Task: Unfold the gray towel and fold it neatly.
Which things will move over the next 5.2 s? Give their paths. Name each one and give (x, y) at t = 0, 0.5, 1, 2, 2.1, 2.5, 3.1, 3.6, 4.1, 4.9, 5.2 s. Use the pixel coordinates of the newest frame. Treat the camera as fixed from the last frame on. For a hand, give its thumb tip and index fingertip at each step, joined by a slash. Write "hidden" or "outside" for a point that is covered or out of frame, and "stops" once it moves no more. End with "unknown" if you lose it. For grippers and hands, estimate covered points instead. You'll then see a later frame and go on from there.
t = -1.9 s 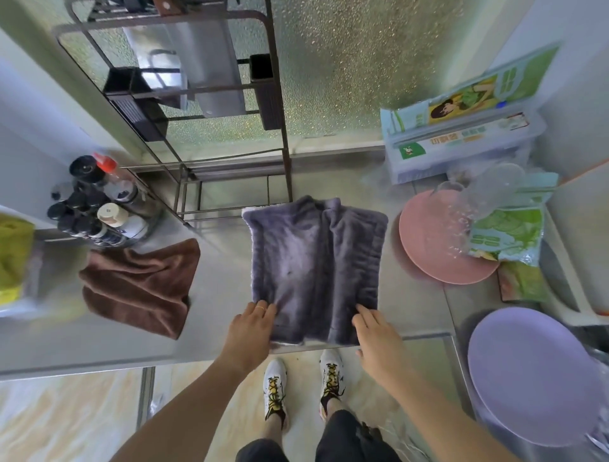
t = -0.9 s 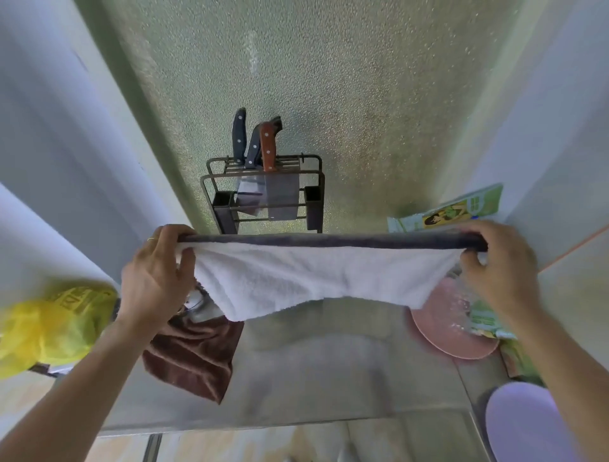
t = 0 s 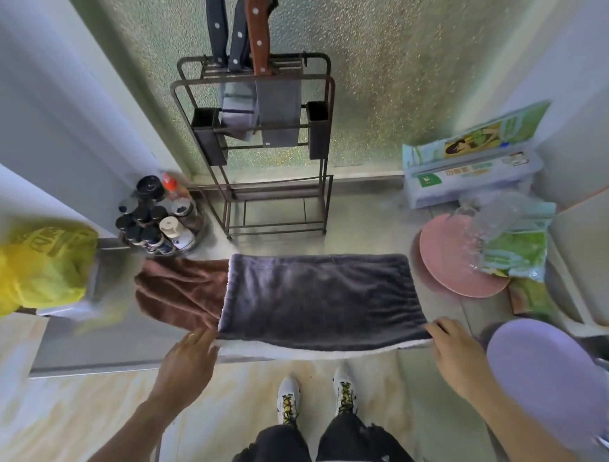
gray and white towel: (322, 303) (321, 286) (320, 282) (325, 277) (325, 277) (321, 278) (279, 274) (271, 276) (271, 278) (330, 286) (321, 284)
left hand: (212, 356)/(215, 341) (230, 267)/(225, 259) (234, 257)/(230, 254) (296, 253)/(293, 242) (299, 257)/(299, 245) (319, 295)/(317, 271) (230, 259)/(244, 271) (243, 266)/(236, 252) (230, 261)/(225, 262) (295, 283)/(308, 263) (325, 297)/(325, 270)
right hand: (447, 360)/(429, 338) (417, 274)/(411, 261) (412, 265)/(406, 256) (387, 254)/(395, 242) (391, 259)/(407, 246) (394, 292)/(407, 299) (245, 300)/(240, 276) (287, 288)/(299, 265) (306, 270)/(315, 272) (362, 277)/(365, 287) (346, 278)/(355, 271)

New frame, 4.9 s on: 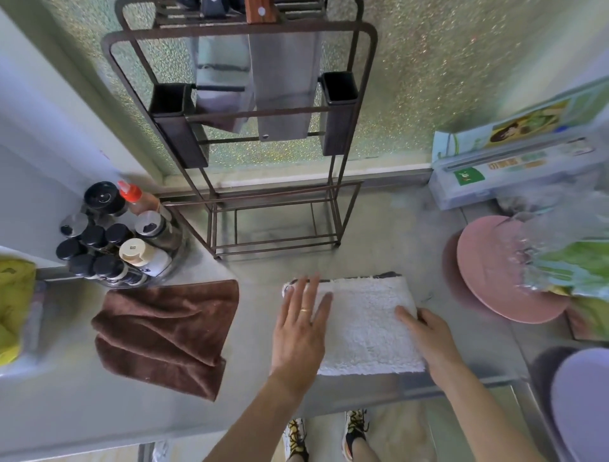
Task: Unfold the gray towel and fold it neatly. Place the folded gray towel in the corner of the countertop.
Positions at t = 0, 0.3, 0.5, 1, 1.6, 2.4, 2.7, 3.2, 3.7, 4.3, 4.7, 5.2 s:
gray and white towel: (357, 325) (345, 324) (328, 324) (305, 326) (306, 324) (312, 324) (377, 295) (379, 205) stops
left hand: (311, 322)/(326, 295) (351, 339)/(347, 301) (316, 326)/(312, 299) (273, 305)/(279, 301) (297, 311)/(290, 283) (304, 296)/(286, 279) (361, 295)/(352, 293) (373, 215)/(363, 222) (404, 208)/(404, 217) (380, 212)/(380, 187) (388, 217)/(387, 190) (211, 347)/(216, 331)
right hand: (397, 309)/(399, 320) (379, 315)/(389, 303) (342, 313)/(358, 296) (271, 347)/(276, 320) (306, 322)/(316, 290) (304, 367)/(318, 353) (398, 308)/(404, 295) (406, 198)/(404, 191) (411, 196)/(417, 174) (388, 218)/(390, 195) (393, 216)/(396, 191) (258, 344)/(271, 310)

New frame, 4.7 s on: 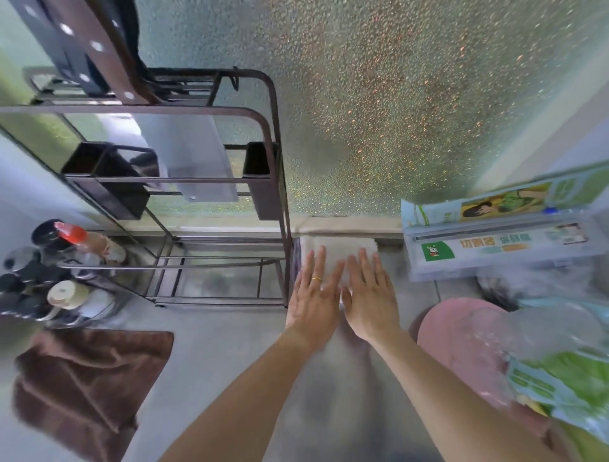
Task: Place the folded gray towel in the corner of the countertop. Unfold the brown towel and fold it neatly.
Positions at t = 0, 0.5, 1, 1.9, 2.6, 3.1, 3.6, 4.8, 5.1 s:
brown towel: (90, 386) (90, 386) (87, 386) outside (244, 421) (252, 437) (263, 398) (289, 410) (294, 449)
left hand: (337, 288)/(339, 258) (88, 427)/(103, 406) outside/(92, 458) outside outside outside (193, 365)/(193, 365) outside outside
right hand: (345, 287)/(354, 259) (142, 431)/(177, 385) (138, 359)/(150, 329) outside outside outside (333, 366)/(334, 365) outside outside

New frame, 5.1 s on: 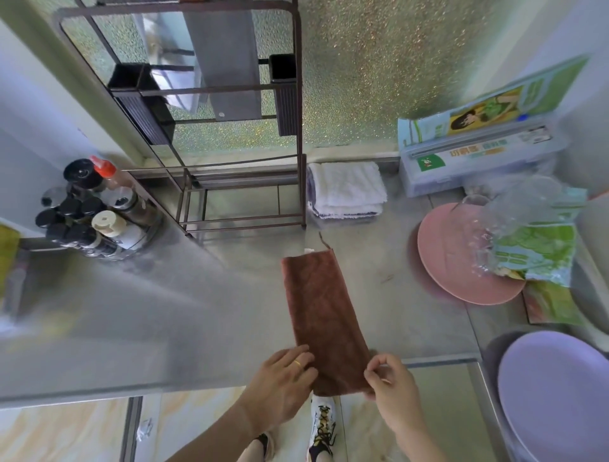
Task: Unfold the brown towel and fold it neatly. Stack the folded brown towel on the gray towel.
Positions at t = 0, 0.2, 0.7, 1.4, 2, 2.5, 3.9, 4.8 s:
brown towel: (326, 322) (326, 330) (318, 297) (309, 293) (312, 294) (307, 272) (310, 274) (346, 175)
left hand: (313, 382)/(313, 378) (304, 377)/(310, 375) (281, 277)/(280, 278) (305, 297)/(301, 269) (296, 335)/(297, 320) (277, 258)/(276, 254) (298, 283)/(291, 285) (331, 175)/(315, 160)
right hand: (366, 378)/(368, 376) (363, 400)/(360, 378) (339, 268)/(342, 271) (315, 299)/(318, 271) (341, 320)/(333, 304) (321, 261)/(331, 261) (331, 280)/(335, 275) (364, 175)/(372, 177)

